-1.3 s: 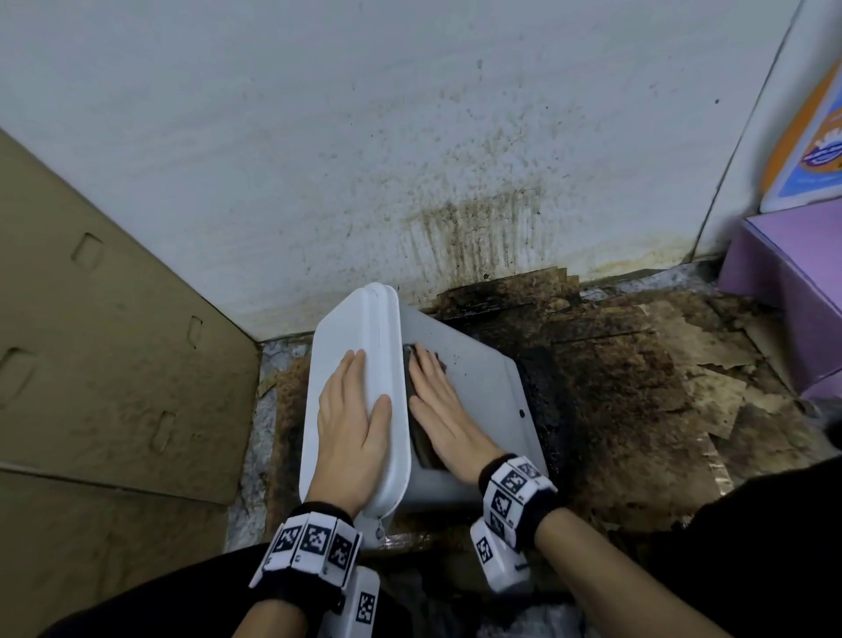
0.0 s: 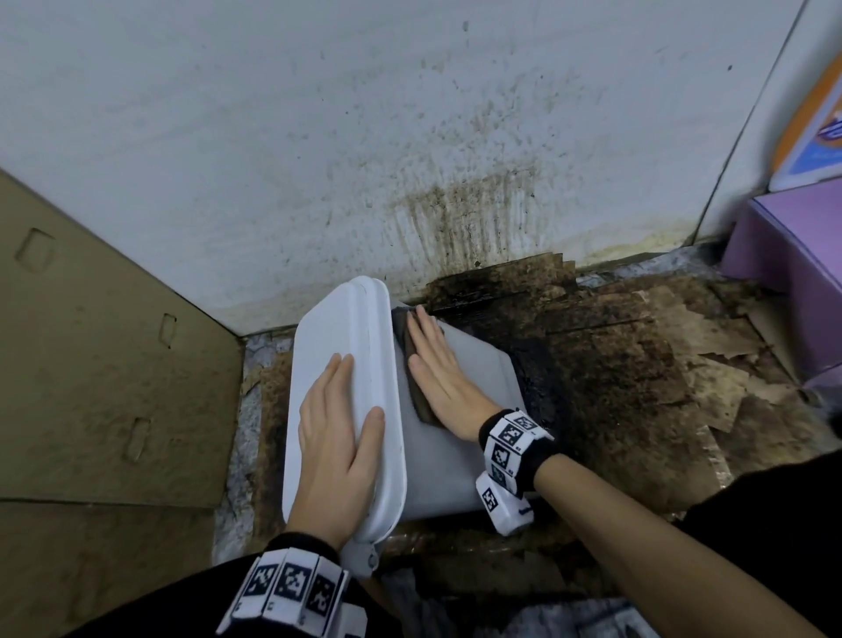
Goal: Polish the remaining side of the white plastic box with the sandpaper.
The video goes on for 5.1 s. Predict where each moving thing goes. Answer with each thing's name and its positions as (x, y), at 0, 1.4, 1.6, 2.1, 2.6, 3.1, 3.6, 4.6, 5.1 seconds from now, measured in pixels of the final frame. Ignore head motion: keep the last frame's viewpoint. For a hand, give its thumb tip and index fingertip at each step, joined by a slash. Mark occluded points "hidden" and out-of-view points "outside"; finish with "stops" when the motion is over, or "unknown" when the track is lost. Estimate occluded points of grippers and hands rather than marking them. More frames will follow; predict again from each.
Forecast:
folded dark brown sandpaper: (413, 367) (484, 381) (477, 382) (410, 363) (464, 376) (433, 369) (474, 385) (444, 441) (498, 446)
left hand: (373, 410)/(348, 357) (359, 412)/(338, 360) (359, 411)/(337, 360) (376, 408)/(351, 356) (374, 407)/(350, 355) (381, 406)/(356, 353) (374, 407)/(350, 355) (383, 404)/(360, 353) (391, 408)/(366, 353)
right hand: (413, 357)/(414, 317) (478, 366)/(484, 346) (468, 363)/(480, 342) (407, 354)/(410, 316) (464, 371)/(471, 342) (434, 363)/(436, 325) (477, 377)/(484, 350) (455, 441)/(450, 397) (488, 445)/(499, 414)

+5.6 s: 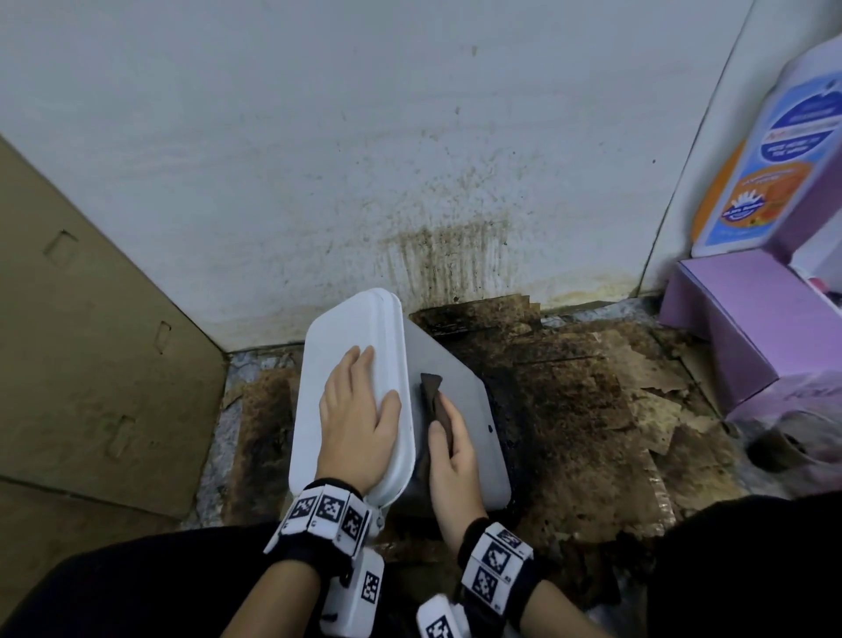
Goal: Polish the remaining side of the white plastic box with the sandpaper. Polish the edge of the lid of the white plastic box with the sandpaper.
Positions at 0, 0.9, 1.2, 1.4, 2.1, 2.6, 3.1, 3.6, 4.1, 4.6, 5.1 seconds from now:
white plastic box with lid: (391, 408) (443, 403) (460, 406) (462, 405) (456, 393) (451, 396) (449, 396) (456, 393) (465, 397) (455, 393) (462, 399)
folded dark brown sandpaper: (434, 413) (512, 368) (529, 375) (534, 379) (511, 396) (525, 323) (521, 294) (554, 304) (574, 367) (567, 323) (592, 368)
left hand: (388, 387)/(367, 344) (384, 397)/(374, 393) (427, 402)/(412, 403) (431, 403)/(412, 400) (409, 379)/(402, 367) (418, 423)/(388, 443) (416, 427)/(392, 441) (399, 408)/(382, 408) (377, 376)/(369, 366) (364, 399)/(356, 423) (346, 373)/(352, 372)
right hand: (433, 423)/(439, 393) (500, 376)/(513, 344) (499, 379)/(528, 342) (497, 385)/(532, 346) (477, 394)/(529, 362) (500, 305)/(539, 293) (493, 294)/(520, 276) (520, 298)/(554, 283) (559, 344)/(604, 343) (552, 310)/(567, 306) (600, 369)/(601, 355)

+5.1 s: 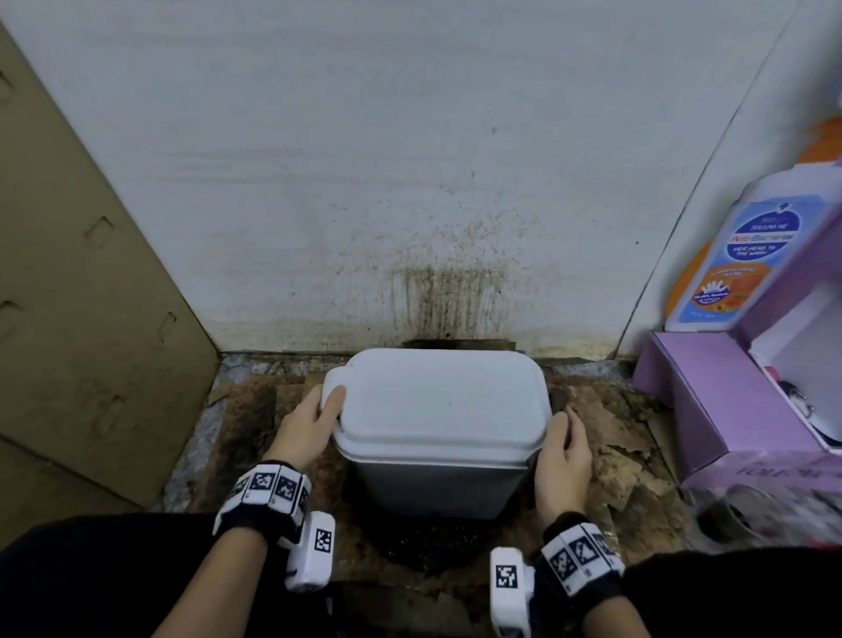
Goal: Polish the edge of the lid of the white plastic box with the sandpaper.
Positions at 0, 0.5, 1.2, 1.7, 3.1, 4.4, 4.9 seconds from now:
white plastic box with lid: (441, 424) (436, 424) (438, 423) (434, 425) (435, 423) (369, 407) (360, 408)
folded dark brown sandpaper: (558, 413) (504, 398) (381, 388) (487, 390) (535, 397) (477, 381) (383, 376)
left hand: (342, 383)/(345, 384) (340, 384)/(325, 358) (329, 386)/(327, 362) (329, 387)/(326, 363) (333, 384)/(330, 362) (409, 353)/(402, 321) (374, 351)/(372, 321)
right hand: (564, 414)/(568, 403) (468, 383)/(487, 357) (362, 391)/(369, 357) (471, 388)/(485, 357) (515, 383)/(550, 361) (486, 359)/(470, 352) (397, 365)/(398, 335)

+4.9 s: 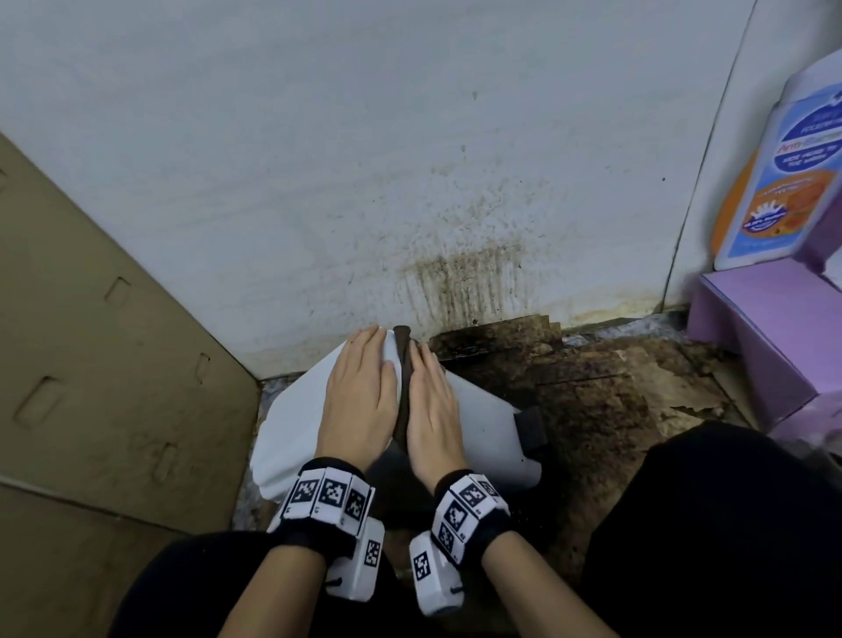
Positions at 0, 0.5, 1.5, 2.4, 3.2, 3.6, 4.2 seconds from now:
white plastic box with lid: (385, 424) (377, 424) (372, 428) stops
folded dark brown sandpaper: (403, 385) (464, 414) (465, 418) (454, 408) (462, 414) (386, 404) (467, 442)
left hand: (387, 362)/(382, 330) (362, 365)/(360, 331) (353, 368)/(355, 336) (351, 371)/(354, 340) (352, 370)/(353, 339) (354, 367)/(353, 337) (343, 368)/(345, 337)
right hand: (415, 372)/(411, 339) (472, 407)/(472, 381) (471, 415)/(471, 387) (460, 396)/(456, 373) (470, 402)/(465, 379) (391, 407)/(391, 368) (471, 459)/(469, 419)

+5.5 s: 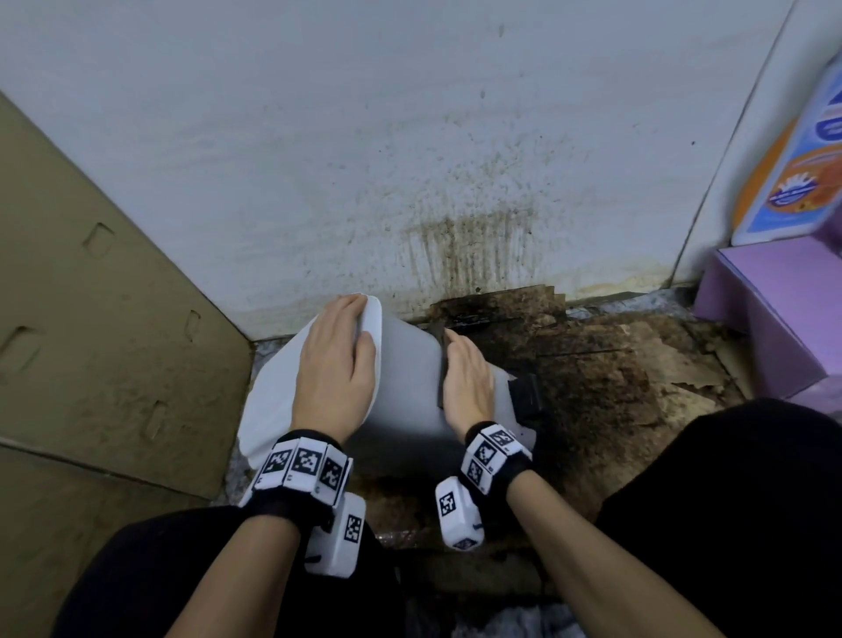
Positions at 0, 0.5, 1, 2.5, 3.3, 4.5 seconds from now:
folded dark brown sandpaper: (443, 368) (436, 362) (412, 346) (474, 414) (381, 359) (392, 355)
left hand: (361, 332)/(361, 298) (361, 331)/(362, 298) (358, 337)/(359, 302) (340, 331)/(345, 297) stops
right hand: (457, 345)/(448, 325) (445, 350)/(438, 327) (423, 329)/(409, 316) (464, 440)/(478, 396) (369, 372)/(378, 325) (397, 372)/(397, 328)

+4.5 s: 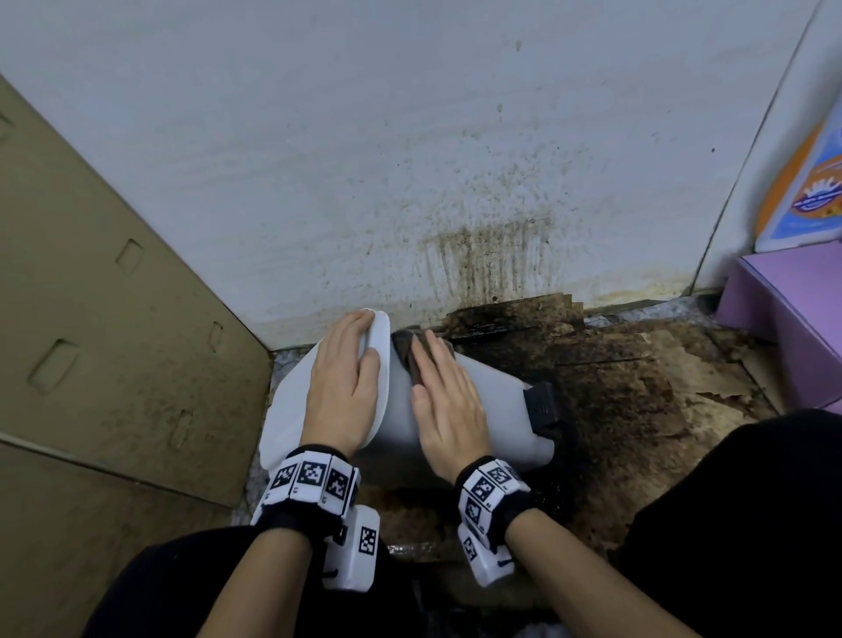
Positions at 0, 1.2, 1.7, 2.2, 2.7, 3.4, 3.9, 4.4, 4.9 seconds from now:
white plastic box with lid: (399, 405) (397, 402) (394, 404) (397, 402) (398, 403) (395, 401) (443, 402) (487, 405) (500, 404)
folded dark brown sandpaper: (414, 367) (401, 366) (464, 380) (438, 366) (418, 342) (449, 330) (541, 322) (604, 340) (622, 344)
left hand: (368, 349)/(371, 314) (362, 350)/(364, 314) (361, 350)/(366, 314) (375, 350)/(379, 313) (381, 350)/(384, 314) (445, 327)/(435, 282) (396, 350)/(385, 325) (396, 384)/(354, 402) (442, 408)/(371, 389)
right hand: (420, 384)/(419, 340) (387, 369)/(396, 324) (465, 373)/(466, 346) (444, 348)/(436, 331) (425, 333)/(417, 315) (448, 324)/(446, 290) (538, 319)/(543, 291) (589, 339)/(607, 314) (596, 341)/(622, 316)

